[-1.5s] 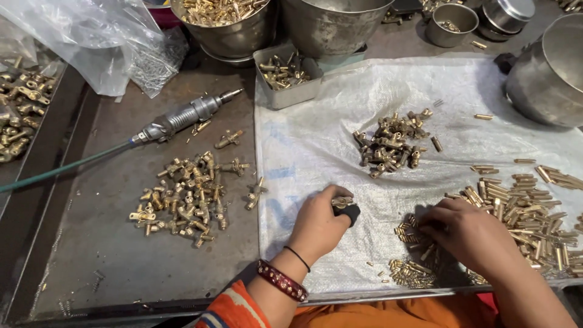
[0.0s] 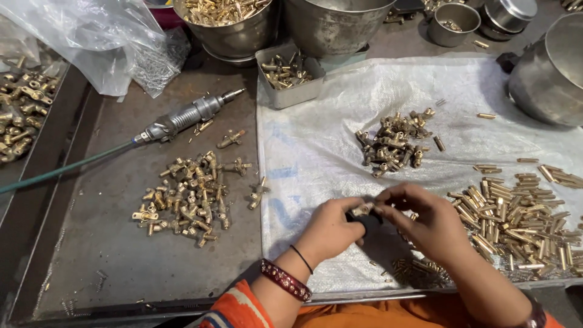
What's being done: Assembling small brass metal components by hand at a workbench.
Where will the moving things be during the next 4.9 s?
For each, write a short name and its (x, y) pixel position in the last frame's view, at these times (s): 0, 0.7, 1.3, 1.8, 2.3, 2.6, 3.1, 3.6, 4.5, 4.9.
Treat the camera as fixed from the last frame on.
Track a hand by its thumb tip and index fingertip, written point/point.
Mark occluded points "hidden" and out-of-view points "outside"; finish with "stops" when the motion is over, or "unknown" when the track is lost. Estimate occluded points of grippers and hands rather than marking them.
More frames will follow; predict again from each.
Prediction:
brass valve body: (363, 210) (354, 209) (345, 195) (344, 194) (348, 195) (344, 192) (338, 187) (355, 205) (360, 211) (354, 226)
small brass pin: hidden hidden hidden hidden (438, 172) (359, 189) (360, 200) (366, 191) (367, 205) hidden
left hand: (360, 228)/(368, 206) (357, 223)/(360, 212) (348, 211)/(355, 194) (348, 209)/(353, 194) (352, 208)/(358, 197) (348, 208)/(357, 191) (343, 202)/(354, 188) (358, 217)/(362, 202) (363, 225)/(368, 217) (366, 208)/(369, 212)
right hand: (383, 213)/(381, 200) (366, 203)/(369, 194) (405, 186)/(402, 175) (457, 201)/(464, 187) (437, 183)/(445, 177) (365, 195)/(360, 183) (366, 210)/(362, 192) (375, 196)/(369, 180) (375, 203)/(369, 194) (370, 219)/(369, 191)

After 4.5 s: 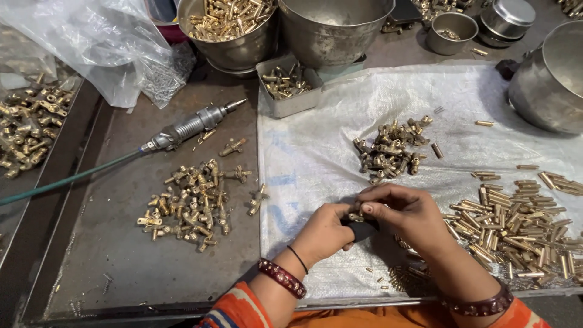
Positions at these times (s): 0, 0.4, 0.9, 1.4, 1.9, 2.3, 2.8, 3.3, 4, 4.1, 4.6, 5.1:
brass valve body: (356, 217) (349, 232) (331, 206) (335, 212) (343, 221) hidden hidden hidden hidden hidden hidden hidden
brass valve body: (414, 164) (414, 164) (414, 164) (414, 164) (414, 164) (414, 164) (415, 163) (426, 158) (282, 184) (252, 176) (339, 210) (352, 211)
brass valve with stem: (258, 200) (258, 200) (258, 200) (258, 200) (258, 200) (258, 200) (258, 200) (253, 200) (246, 202) hidden hidden hidden
left hand: (359, 231)/(364, 223) (360, 214)/(364, 218) (330, 192)/(343, 211) (332, 185)/(343, 209) (342, 199)/(354, 211) (349, 200)/(352, 220) (321, 188)/(326, 188) (289, 174)/(280, 164) (298, 191)/(297, 176) (273, 178)/(266, 168) (353, 223)/(348, 203) (356, 226)/(366, 213)
right hand: (369, 208)/(364, 200) (364, 225)/(362, 197) (375, 275)/(367, 259) (356, 214)/(353, 204) (355, 223)/(356, 213) (387, 184)/(392, 172) (413, 173)/(422, 161) (426, 163)/(430, 153) (446, 228)/(439, 214) (443, 232)/(434, 216) (422, 221)/(429, 206) (379, 212)/(375, 200)

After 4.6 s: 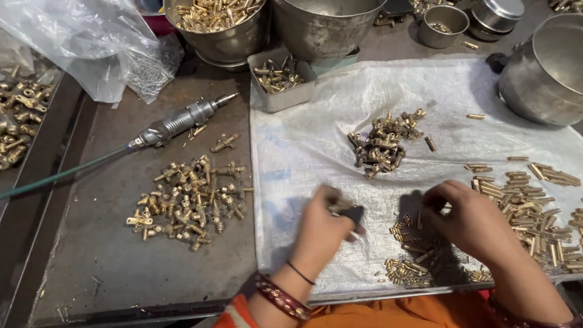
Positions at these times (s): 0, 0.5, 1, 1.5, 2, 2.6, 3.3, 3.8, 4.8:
brass valve body: (339, 206) (351, 206) (354, 212) (336, 190) (359, 209) (368, 219) (345, 216) stops
small brass pin: hidden hidden hidden (433, 145) (392, 186) (376, 212) hidden hidden hidden
left hand: (353, 219)/(347, 199) (356, 221)/(365, 209) (361, 225)/(364, 213) (340, 205)/(347, 189) (365, 223)/(368, 207) (364, 237)/(371, 225) (352, 192)/(360, 206) (348, 190)/(356, 210) (342, 191)/(347, 205)
right hand: (421, 215)/(427, 201) (379, 207)/(374, 196) (365, 213)/(364, 204) (429, 152)/(439, 142) (405, 186)/(400, 177) (384, 205)/(383, 208) (425, 207)/(417, 192) (407, 223)/(410, 203) (358, 218)/(358, 205)

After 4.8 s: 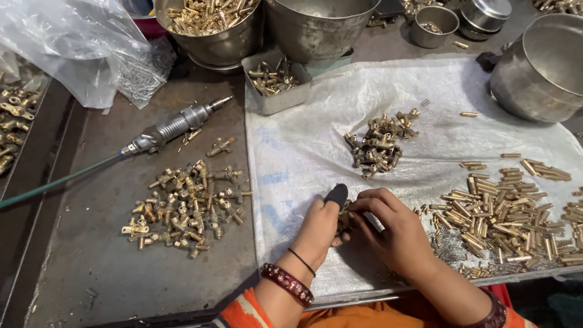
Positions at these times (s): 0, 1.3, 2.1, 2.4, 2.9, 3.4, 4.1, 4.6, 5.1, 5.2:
brass valve body: hidden (341, 199) (353, 214) (353, 206) (361, 215) (367, 222) (360, 237) (351, 222) (344, 217) (345, 215)
left hand: (339, 193)/(344, 207) (347, 213)/(352, 194) (362, 226)/(367, 210) (358, 221)/(364, 203) (360, 231)/(376, 214) (361, 240)/(373, 225) (369, 215)/(377, 222) (354, 198)/(362, 225) (343, 190)/(354, 220) (343, 188)/(355, 219)
right hand: (356, 220)/(356, 207) (366, 186)/(368, 174) (365, 213)/(365, 201) (390, 201)/(389, 191) (428, 207)/(436, 191) (386, 210)/(382, 204) (374, 232)/(376, 197) (425, 198)/(421, 186) (415, 213)/(423, 199) (397, 212)/(402, 206)

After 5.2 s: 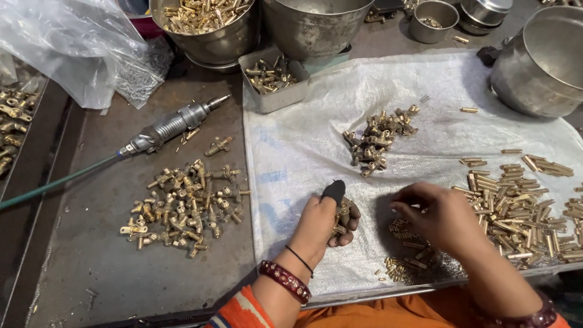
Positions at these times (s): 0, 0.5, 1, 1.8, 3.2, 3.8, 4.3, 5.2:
brass valve body: hidden hidden hidden (362, 174) (357, 208) (347, 197) (347, 198) (348, 207)
left hand: (341, 185)/(353, 216) (335, 198)/(343, 206) (347, 194)/(357, 212) (343, 183)/(357, 198) (370, 216)/(366, 209) (351, 210)/(364, 198) (352, 213)/(364, 198) (352, 217)/(352, 197)
right hand: (395, 208)/(400, 202) (357, 217)/(355, 205) (357, 222)/(359, 212) (374, 185)/(371, 170) (412, 235)/(418, 220) (376, 199)/(370, 190) (376, 197)/(369, 189) (371, 200)/(366, 196)

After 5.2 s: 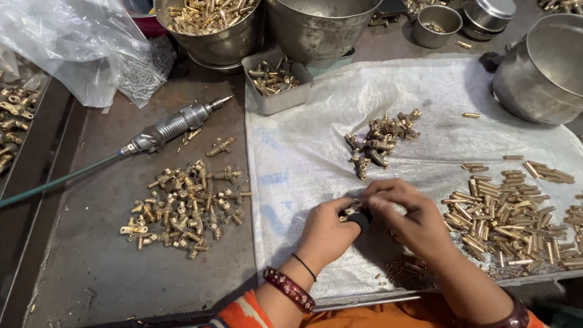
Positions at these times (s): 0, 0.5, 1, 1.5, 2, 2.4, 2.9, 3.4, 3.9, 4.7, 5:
brass valve body: (351, 211) (361, 218) (361, 217) (362, 219) (365, 239) (349, 219) (344, 214) (356, 218) (353, 225) (348, 209) (335, 204)
left hand: (355, 222)/(355, 202) (363, 230)/(365, 212) (365, 230)/(369, 205) (365, 231)/(368, 218) (375, 221)/(377, 236) (356, 197)/(363, 215) (344, 193)/(360, 213) (350, 194)/(361, 207) (353, 202)/(359, 218) (331, 184)/(361, 206) (322, 177)/(351, 192)
right hand: (375, 205)/(369, 201) (451, 205)/(456, 191) (381, 212)/(377, 199) (376, 216)/(378, 206) (382, 224)/(379, 210) (402, 241)/(393, 223) (400, 240)/(393, 214) (372, 224)/(371, 210) (366, 224)/(367, 209) (378, 211)/(381, 199) (372, 216)/(375, 202)

